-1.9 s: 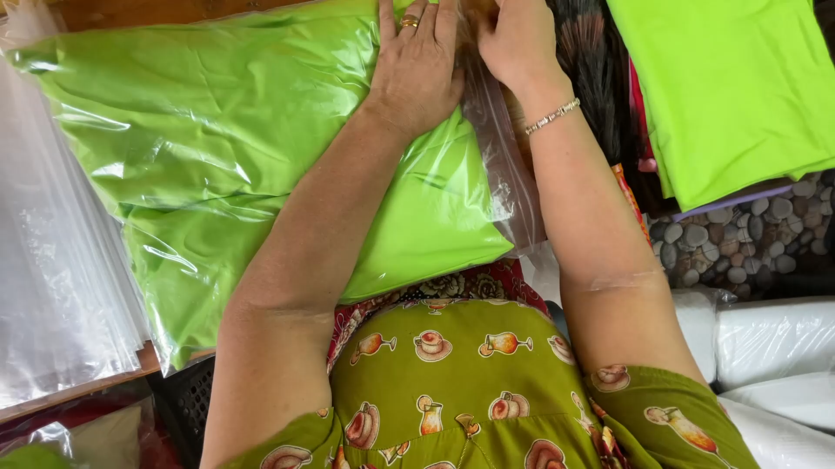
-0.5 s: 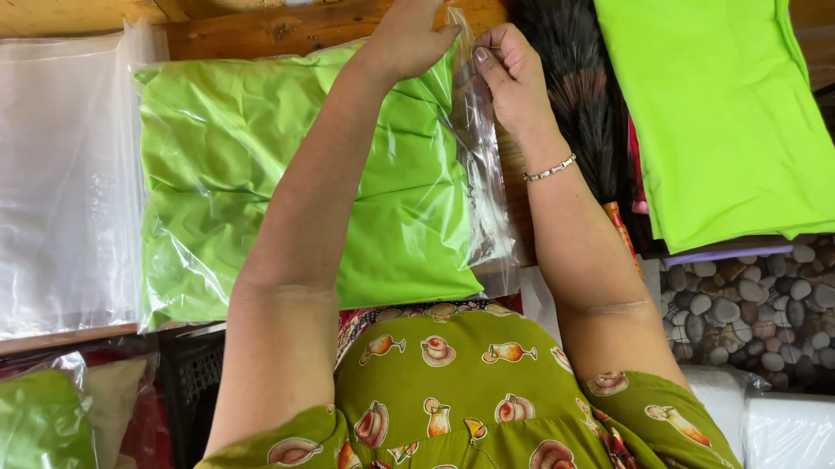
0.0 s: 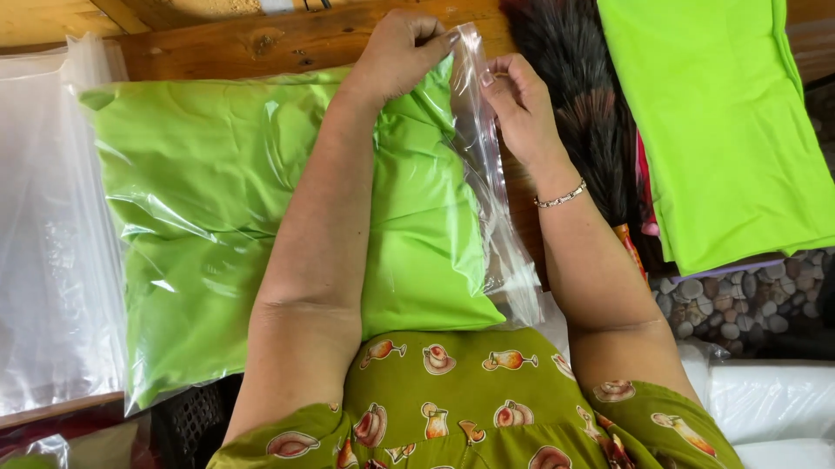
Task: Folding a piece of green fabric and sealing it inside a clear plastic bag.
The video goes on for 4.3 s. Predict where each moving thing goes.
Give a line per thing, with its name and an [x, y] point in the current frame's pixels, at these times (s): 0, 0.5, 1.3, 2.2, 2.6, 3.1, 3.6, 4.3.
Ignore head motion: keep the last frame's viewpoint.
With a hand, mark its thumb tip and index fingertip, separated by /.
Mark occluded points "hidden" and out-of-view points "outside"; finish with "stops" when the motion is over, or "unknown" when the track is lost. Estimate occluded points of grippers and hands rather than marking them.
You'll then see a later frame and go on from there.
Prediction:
left hand: [459, 36]/[440, 62] [474, 31]/[444, 52] [466, 29]/[457, 48] [473, 30]/[455, 46] [488, 46]/[476, 63] [492, 52]/[479, 60] [496, 59]/[484, 61] [493, 62]/[483, 63]
right hand: [483, 78]/[483, 81] [475, 95]/[480, 111] [468, 100]/[467, 107] [472, 88]/[476, 79] [473, 80]/[482, 80] [475, 71]/[479, 69] [480, 82]/[485, 80] [472, 80]/[482, 79]

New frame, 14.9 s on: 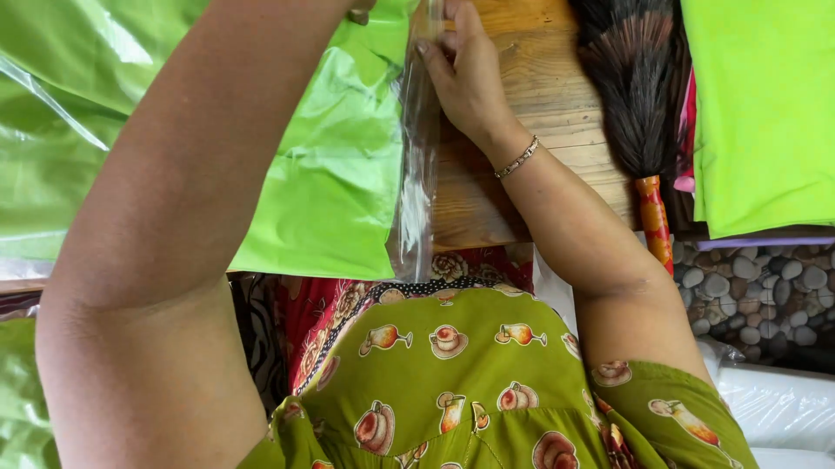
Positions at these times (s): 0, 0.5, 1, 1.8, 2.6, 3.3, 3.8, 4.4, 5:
clear zip bag with green fabric: [196, 111] [214, 106] [216, 116] [211, 122] [211, 126] [210, 129] stops
right hand: [419, 43]/[423, 16] [446, 45]/[456, 22] [438, 36]/[453, 18] [439, 46]/[460, 24] [456, 41]/[453, 66] [447, 24]/[465, 29] [456, 20]/[459, 31] [475, 53]/[433, 35] [437, 59]/[433, 43]

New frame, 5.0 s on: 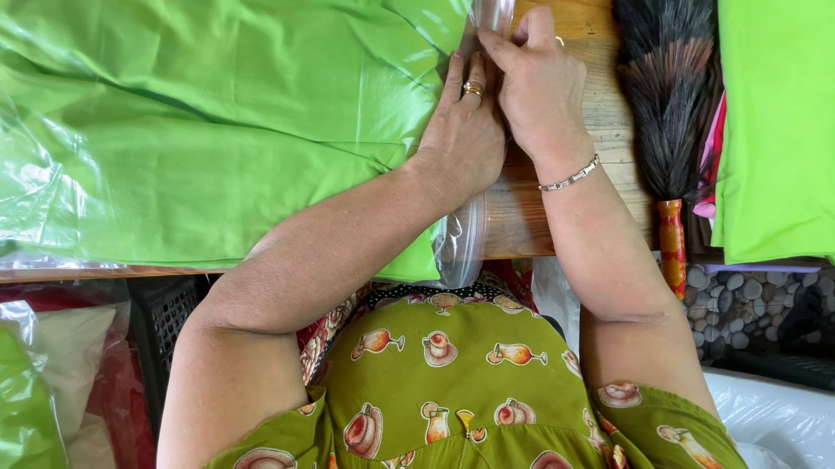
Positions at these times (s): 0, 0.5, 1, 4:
clear zip bag with green fabric: [228, 109] [228, 107] [227, 101] [256, 101]
left hand: [499, 135]/[509, 93] [500, 133]/[511, 88] [527, 130]/[507, 72] outside
right hand: [486, 56]/[484, 38] [509, 45]/[494, 8] [501, 25]/[503, 25] [500, 37]/[509, 35]

